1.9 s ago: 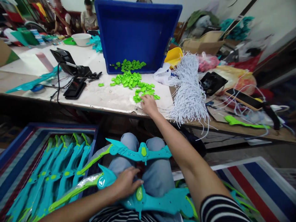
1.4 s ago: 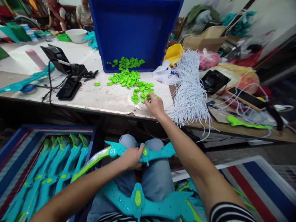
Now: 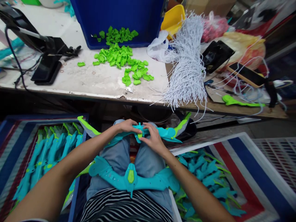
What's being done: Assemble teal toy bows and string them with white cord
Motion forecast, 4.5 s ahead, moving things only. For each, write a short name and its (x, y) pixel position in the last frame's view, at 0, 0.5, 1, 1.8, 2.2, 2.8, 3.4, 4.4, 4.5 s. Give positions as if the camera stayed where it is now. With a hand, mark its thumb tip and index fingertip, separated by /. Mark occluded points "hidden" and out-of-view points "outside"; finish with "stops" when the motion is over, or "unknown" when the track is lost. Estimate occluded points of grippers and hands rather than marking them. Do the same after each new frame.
teal toy bow with green tips: (140, 132) (141, 131) (136, 139) stops
teal toy bow with green tips: (131, 178) (131, 178) (133, 177) (133, 171) (132, 170) (133, 172) (131, 174) (131, 171) (131, 171)
small green plastic cap: hidden hidden (129, 81) (134, 171) (133, 173) hidden hidden hidden hidden
white cord: hidden hidden hidden hidden hidden hidden (179, 85) (214, 137) (214, 141)
left hand: (142, 132)/(137, 131) (136, 137)/(141, 132) (130, 197)/(136, 167) (138, 155)/(130, 163) (136, 167)/(134, 163) (130, 173)/(136, 162) (129, 156)/(134, 151) (219, 182)/(205, 183) (223, 190)/(201, 190)
right hand: (139, 136)/(140, 127) (141, 117)/(138, 115) (127, 85)/(125, 80) (136, 175)/(131, 170) (132, 173)/(131, 167) (153, 158)/(152, 150) (167, 91)/(166, 92) (211, 174)/(202, 163) (210, 181)/(200, 168)

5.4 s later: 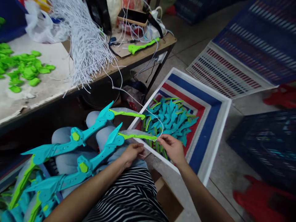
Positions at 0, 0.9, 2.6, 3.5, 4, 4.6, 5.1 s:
white cord: (141, 105) (151, 125) (120, 161) stops
white cord: hidden hidden hidden (133, 102) (131, 87) (132, 90) (127, 101)
left hand: (147, 148)/(145, 147) (152, 143)/(153, 144) unknown
right hand: (158, 137)/(158, 140) (160, 138)/(159, 140) (130, 91)/(130, 91) (153, 131)/(154, 135) (146, 114)/(147, 118) (144, 117)/(144, 119) (142, 118)/(144, 110)

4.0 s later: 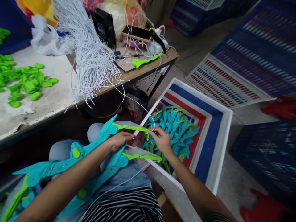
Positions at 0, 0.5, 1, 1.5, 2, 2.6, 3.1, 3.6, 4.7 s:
teal toy bow with green tips: (76, 153) (76, 153) (74, 151) (75, 152) (81, 144) (72, 155) (70, 156) (45, 174) (6, 203)
white cord: (135, 101) (135, 104) (131, 117) (81, 160) (60, 190) (24, 195) (21, 196) (13, 205) (17, 206)
left hand: (137, 136)/(137, 139) (148, 135)/(147, 137) (102, 147)/(103, 151) outside outside/(23, 208) outside outside outside outside
right hand: (149, 130)/(150, 133) (147, 132)/(147, 134) (146, 132)/(147, 124) (143, 128)/(143, 118) (62, 165)/(49, 164) (66, 154)/(62, 153) (64, 156)/(62, 153) (63, 159)/(62, 155) outside

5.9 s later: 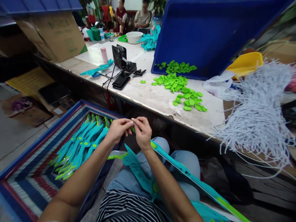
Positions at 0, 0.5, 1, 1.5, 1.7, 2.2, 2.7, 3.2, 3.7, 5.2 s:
teal toy bow with green tips: (179, 167) (181, 168) (181, 172) (176, 172) stops
teal toy bow with green tips: (155, 187) (155, 187) (155, 187) (159, 187) (160, 187) (160, 210) outside (161, 221) (156, 220) outside
white cord: hidden hidden hidden hidden hidden outside (120, 212) (120, 203) (116, 199) outside
white cord: (178, 178) (184, 180) (192, 197) hidden hidden hidden hidden hidden hidden hidden
left hand: (136, 122)/(134, 124) (135, 125)/(137, 125) (131, 133)/(135, 132) (107, 186)/(105, 192) (108, 194)/(107, 196) (120, 183)/(120, 189) (107, 156)/(108, 158) (110, 149)/(111, 151) (109, 147)/(112, 143) (119, 142)/(117, 141)
right hand: (135, 122)/(130, 119) (136, 122)/(133, 124) (139, 128)/(137, 130) (109, 158)/(105, 153) (112, 158)/(109, 150) (113, 163)/(110, 154) (122, 163)/(119, 153) (123, 162)/(120, 154) (120, 156)/(119, 148) (120, 139)/(115, 140)

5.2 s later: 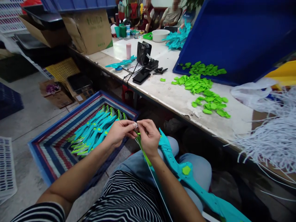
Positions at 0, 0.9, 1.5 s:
teal toy bow with green tips: (166, 200) (164, 206) (170, 208)
white cord: (158, 186) (141, 180) (144, 190)
left hand: (139, 125)/(136, 126) (133, 136)/(134, 139) (127, 165)/(132, 164)
right hand: (139, 124)/(135, 124) (135, 135)/(132, 138) (170, 161)/(173, 154)

